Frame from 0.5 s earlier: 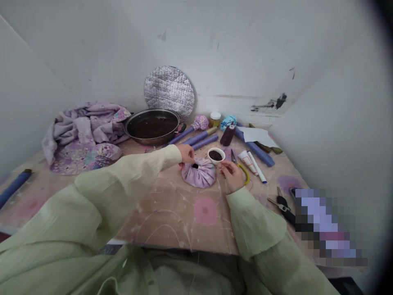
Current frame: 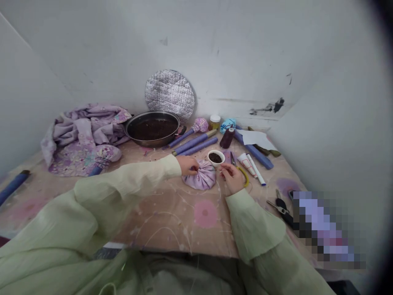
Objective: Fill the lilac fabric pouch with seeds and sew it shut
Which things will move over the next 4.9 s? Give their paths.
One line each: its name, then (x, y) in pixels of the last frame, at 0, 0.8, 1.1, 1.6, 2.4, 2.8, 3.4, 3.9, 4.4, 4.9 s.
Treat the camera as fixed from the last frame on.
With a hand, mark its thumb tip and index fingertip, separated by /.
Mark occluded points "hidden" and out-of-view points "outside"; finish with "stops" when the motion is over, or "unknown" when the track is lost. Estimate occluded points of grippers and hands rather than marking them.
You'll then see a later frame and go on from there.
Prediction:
lilac fabric pouch: (200, 175) (202, 172) (198, 168) (197, 173) (194, 172) stops
blue wrapped stick: (200, 147) (200, 147) (200, 147) (200, 147) (200, 147) (197, 145) (200, 132) (260, 117) (231, 114) (245, 119)
left hand: (197, 174)/(197, 174) (203, 169)/(199, 167) (200, 166)/(195, 165) (199, 161)/(191, 166) (169, 149)/(172, 149) (182, 155)/(183, 154) (185, 146)/(184, 148) (201, 154)/(207, 154) (192, 171)/(192, 169) (190, 159)/(190, 163)
right hand: (222, 168)/(222, 166) (222, 169)/(221, 167) (221, 169)/(221, 167) (231, 163)/(229, 162) (249, 159)/(249, 158) (247, 160)/(246, 160) (247, 160)/(245, 160) (223, 133)/(226, 134) (205, 131)/(208, 132) (214, 134)/(216, 137)

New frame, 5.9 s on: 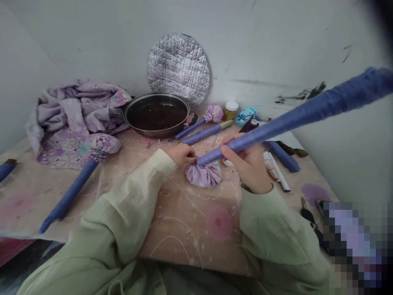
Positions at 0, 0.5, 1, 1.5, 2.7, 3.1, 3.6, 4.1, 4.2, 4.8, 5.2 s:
lilac fabric pouch: (203, 174) (202, 174) (202, 176) (203, 176) (209, 179) (211, 178) (211, 178) (212, 177) (210, 176) (210, 182) (209, 182)
blue wrapped stick: (289, 121) (272, 151) (237, 139) (235, 134) (226, 136) (225, 136) (227, 138) (232, 133) (233, 134) (229, 141) (223, 136)
left hand: (197, 160)/(192, 164) (196, 159)/(191, 164) (196, 152)/(190, 158) (194, 176)/(195, 167) (205, 166)/(200, 168) (215, 182)/(213, 158) (215, 178)/(211, 159) (216, 171)/(213, 154) (216, 170)/(214, 151) (216, 176)/(215, 159) (216, 177)/(215, 155)
right hand: (222, 147)/(224, 146) (208, 166)/(209, 161) (205, 161)/(209, 162) (205, 157)/(210, 160) (206, 160)/(213, 160) (209, 163)/(212, 155) (215, 158)/(215, 150) (216, 157)/(215, 147) (217, 158)/(215, 147) (213, 162)/(215, 157) (211, 158)/(214, 153)

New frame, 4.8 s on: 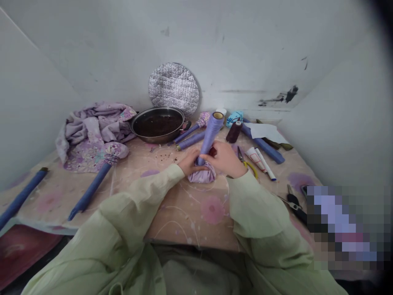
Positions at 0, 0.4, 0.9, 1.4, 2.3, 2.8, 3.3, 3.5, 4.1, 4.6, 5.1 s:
lilac fabric pouch: (202, 174) (201, 174) (202, 173) (198, 166) (200, 169) (197, 169) (196, 169) (193, 168) stops
blue wrapped stick: (209, 137) (206, 134) (206, 134) (180, 123) (216, 128) (241, 125) (226, 141) (222, 142) (201, 133) (195, 134) (201, 145)
left hand: (208, 170)/(206, 155) (207, 170)/(206, 153) (207, 171)/(207, 152) (204, 162)/(199, 153) (207, 162)/(206, 152) (200, 164)/(201, 153) (203, 158)/(200, 153) (205, 159)/(204, 155) (185, 148)/(187, 143) (184, 146)/(182, 143) (195, 167)/(198, 163)
right hand: (201, 155)/(203, 151) (200, 153)/(203, 149) (199, 154)/(203, 150) (206, 144)/(205, 142) (202, 143)/(204, 142) (224, 129)/(224, 132) (231, 129)/(230, 137) (229, 130)/(226, 137) (233, 147)/(231, 146) (226, 159)/(233, 152) (215, 158)/(225, 151)

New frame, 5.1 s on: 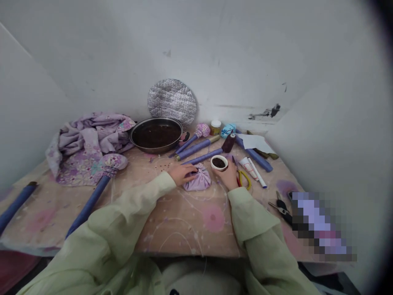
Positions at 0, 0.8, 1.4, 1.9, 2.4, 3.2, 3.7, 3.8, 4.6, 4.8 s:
lilac fabric pouch: (198, 178) (212, 180) (207, 180) stops
small white cup of seeds: (219, 164) (230, 160) (220, 163) (219, 165) (220, 165) (220, 165) (220, 165) (221, 165) (219, 165) (218, 165)
left hand: (196, 178)/(198, 173) (212, 180)/(209, 178) (208, 172)/(211, 167) (215, 168)/(215, 168) (216, 169)/(215, 170) (207, 164)/(206, 165) (208, 180)/(207, 179) (208, 177)/(207, 176) (203, 175)/(207, 176) (203, 174)/(207, 175)
right hand: (213, 168)/(221, 161) (222, 170)/(231, 159) (219, 178)/(227, 159) (216, 181)/(223, 160) (215, 182)/(221, 161) (216, 180)/(224, 160) (218, 178)/(226, 160) (219, 178)/(228, 159) (217, 178)/(224, 159) (216, 178)/(224, 159)

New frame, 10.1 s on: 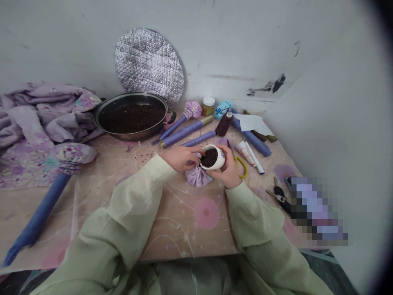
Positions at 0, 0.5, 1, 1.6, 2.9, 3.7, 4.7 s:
left hand: (193, 165)/(197, 168) (194, 165)/(197, 168) (194, 165)/(198, 168) (194, 165)/(197, 169) (203, 164)/(197, 163) (196, 167)/(203, 162) (199, 168)/(199, 171)

